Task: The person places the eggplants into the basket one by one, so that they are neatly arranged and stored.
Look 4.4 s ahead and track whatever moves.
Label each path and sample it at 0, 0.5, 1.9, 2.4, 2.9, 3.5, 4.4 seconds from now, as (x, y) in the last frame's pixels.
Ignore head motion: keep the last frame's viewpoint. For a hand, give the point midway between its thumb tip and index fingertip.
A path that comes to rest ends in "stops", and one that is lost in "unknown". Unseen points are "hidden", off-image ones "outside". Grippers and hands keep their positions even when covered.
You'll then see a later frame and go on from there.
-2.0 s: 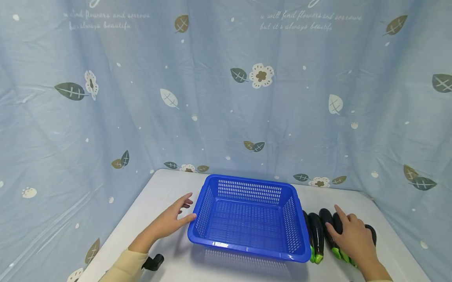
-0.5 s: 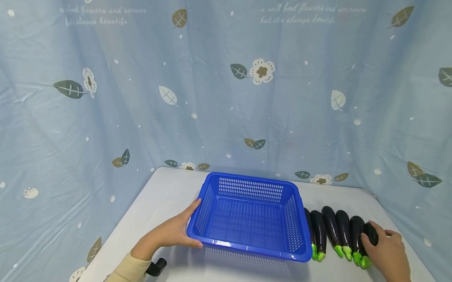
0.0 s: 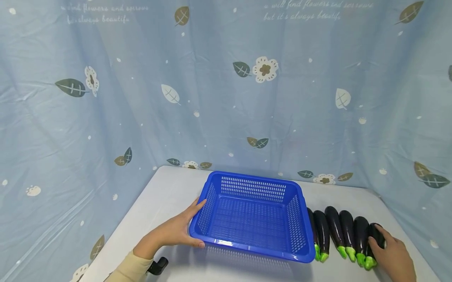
dark purple eggplant with green stem: (374, 244) (375, 244) (369, 234) (357, 230) (346, 226) (334, 220) (324, 215)
right hand: (379, 238) (382, 238) (375, 225) (361, 219) (350, 215) (337, 210) (325, 205)

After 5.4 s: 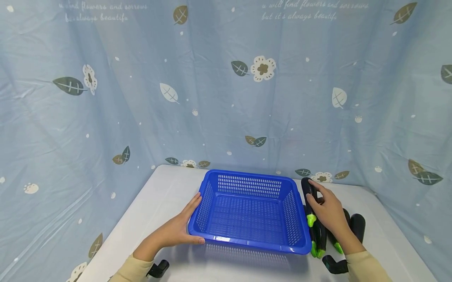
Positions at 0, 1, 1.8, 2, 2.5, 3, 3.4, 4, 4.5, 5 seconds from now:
dark purple eggplant with green stem: (309, 200) (299, 190) (288, 184) (283, 184) (272, 188) (264, 191) (256, 193) (249, 197) (243, 197) (236, 201)
right hand: (310, 189) (298, 179) (287, 173) (282, 174) (269, 178) (259, 182) (251, 184) (243, 188) (236, 189) (228, 192)

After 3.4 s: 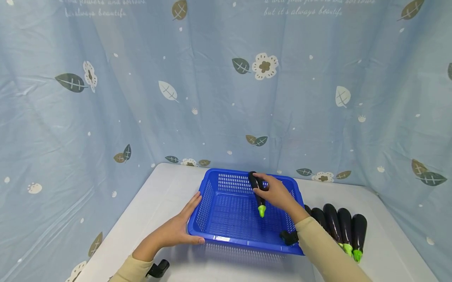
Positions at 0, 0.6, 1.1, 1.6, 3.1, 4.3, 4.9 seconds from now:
dark purple eggplant with green stem: (257, 193) (249, 197) (244, 197) (236, 201) (224, 207) (214, 209) (215, 209)
right hand: (252, 184) (243, 188) (237, 188) (228, 192) (216, 201) stops

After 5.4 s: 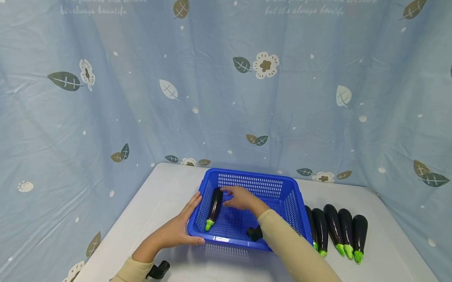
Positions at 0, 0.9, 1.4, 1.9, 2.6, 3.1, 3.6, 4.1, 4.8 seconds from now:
right hand: (220, 200) (227, 198) (234, 197) (241, 194) (252, 189) (261, 186) (269, 184) (274, 182) (284, 182)

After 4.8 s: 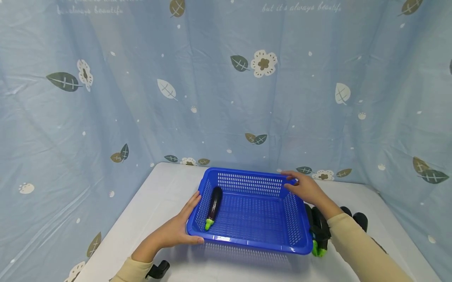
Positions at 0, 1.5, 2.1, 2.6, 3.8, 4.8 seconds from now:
right hand: (283, 180) (304, 190) (315, 197) (324, 201) (344, 206) (360, 215)

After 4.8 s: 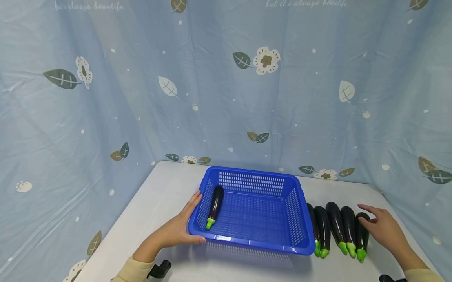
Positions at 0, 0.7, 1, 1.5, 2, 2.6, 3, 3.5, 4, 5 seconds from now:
dark purple eggplant with green stem: (362, 234) (362, 234) (362, 234) (362, 235) (363, 235) (363, 234) (364, 234) (364, 231) (363, 228) (356, 221)
right hand: (363, 215) (365, 221) (363, 222) (362, 222) (362, 223) (362, 221) (363, 220) (365, 217) (363, 215) (354, 208)

